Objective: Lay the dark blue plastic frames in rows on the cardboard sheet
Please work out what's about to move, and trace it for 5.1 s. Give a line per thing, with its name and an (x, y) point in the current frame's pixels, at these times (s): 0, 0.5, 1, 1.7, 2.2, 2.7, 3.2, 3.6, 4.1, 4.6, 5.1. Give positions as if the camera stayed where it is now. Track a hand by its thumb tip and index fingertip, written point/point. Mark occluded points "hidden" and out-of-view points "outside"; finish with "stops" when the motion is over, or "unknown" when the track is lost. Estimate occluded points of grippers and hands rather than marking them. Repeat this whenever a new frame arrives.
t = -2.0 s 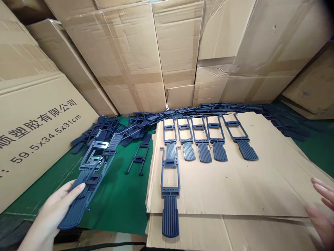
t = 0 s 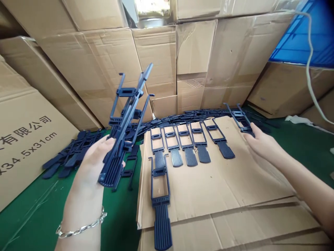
dark blue plastic frame: (133, 105) (158, 109) (201, 140) (248, 141) (210, 197) (205, 204) (195, 204) (189, 201) stops
dark blue plastic frame: hidden hidden (174, 145) (90, 190) (104, 199) (103, 202) (106, 199) (99, 200) (110, 192) (180, 183) (222, 197)
dark blue plastic frame: (121, 136) (138, 128) (172, 148) (85, 175) (98, 192) (99, 195) (102, 192) (93, 194) (106, 193) (159, 202) (128, 195)
left hand: (115, 143)/(119, 143) (138, 132)/(138, 129) (176, 151)/(176, 143) (94, 193)/(95, 186) (108, 202)/(105, 198) (108, 202)/(105, 199) (111, 201)/(108, 198) (105, 204)/(102, 200) (119, 215)/(114, 205) (175, 221)/(156, 204) (137, 192)/(124, 195)

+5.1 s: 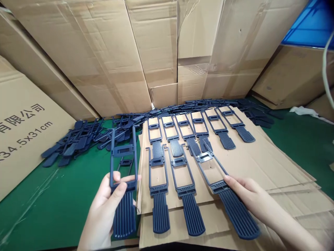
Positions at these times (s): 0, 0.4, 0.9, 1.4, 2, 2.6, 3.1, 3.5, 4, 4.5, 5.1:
dark blue plastic frame: (219, 185) (232, 179) (228, 180) (227, 191) (206, 184) (208, 188) (207, 186) stops
dark blue plastic frame: (124, 183) (115, 188) (110, 193) (112, 193) (112, 194) (115, 196) (115, 195) (110, 192) (131, 173) (189, 162) (238, 189)
left hand: (133, 181)/(120, 183) (126, 182)/(114, 185) (122, 186)/(110, 189) (124, 188)/(111, 190) (124, 192)/(110, 192) (125, 194)/(112, 193) (126, 193)/(113, 192) (122, 191)/(109, 190) (139, 175)/(130, 168) (193, 178)/(190, 159) (132, 160)/(130, 156)
right hand: (222, 173)/(226, 195) (234, 172)/(232, 165) (229, 174)/(227, 168) (233, 182)/(228, 165) (211, 177)/(208, 163) (215, 179)/(210, 163) (215, 178)/(205, 166) (226, 165)/(220, 150) (227, 160)/(216, 143) (200, 191)/(200, 151) (244, 203)/(243, 180)

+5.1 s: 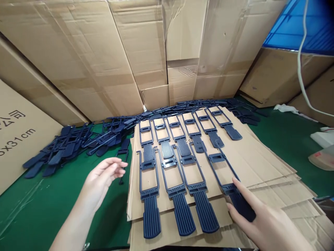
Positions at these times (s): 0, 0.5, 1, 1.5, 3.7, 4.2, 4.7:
dark blue plastic frame: (230, 187) (232, 193) (234, 188) (225, 186) (221, 182) stops
dark blue plastic frame: hidden hidden hidden hidden hidden (59, 130) (139, 115)
dark blue plastic frame: hidden hidden hidden hidden (106, 135) (56, 132) (136, 119)
left hand: (121, 166)/(120, 162) (118, 168)/(116, 164) (117, 171)/(115, 166) (114, 168)/(113, 164) (110, 138)/(109, 131) (70, 133)/(75, 126) (119, 140)/(113, 119)
right hand: (232, 201)/(232, 178) (237, 211)/(235, 182) (239, 207)/(235, 176) (230, 196)/(229, 180) unknown

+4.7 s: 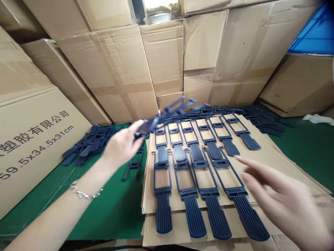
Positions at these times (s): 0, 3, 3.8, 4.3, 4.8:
dark blue plastic frame: (159, 119) (147, 117) (192, 141) (252, 178) (307, 185)
dark blue plastic frame: (157, 121) (138, 121) (185, 153) (191, 176) (165, 151)
left hand: (141, 138)/(138, 120) (151, 133)/(144, 132) (181, 153)/(187, 149) (192, 179)/(195, 181) (162, 149)/(163, 153)
right hand: (233, 173)/(227, 156) (252, 185)/(261, 172) (241, 165)/(234, 156) (292, 169)/(255, 173) (280, 172)/(316, 160)

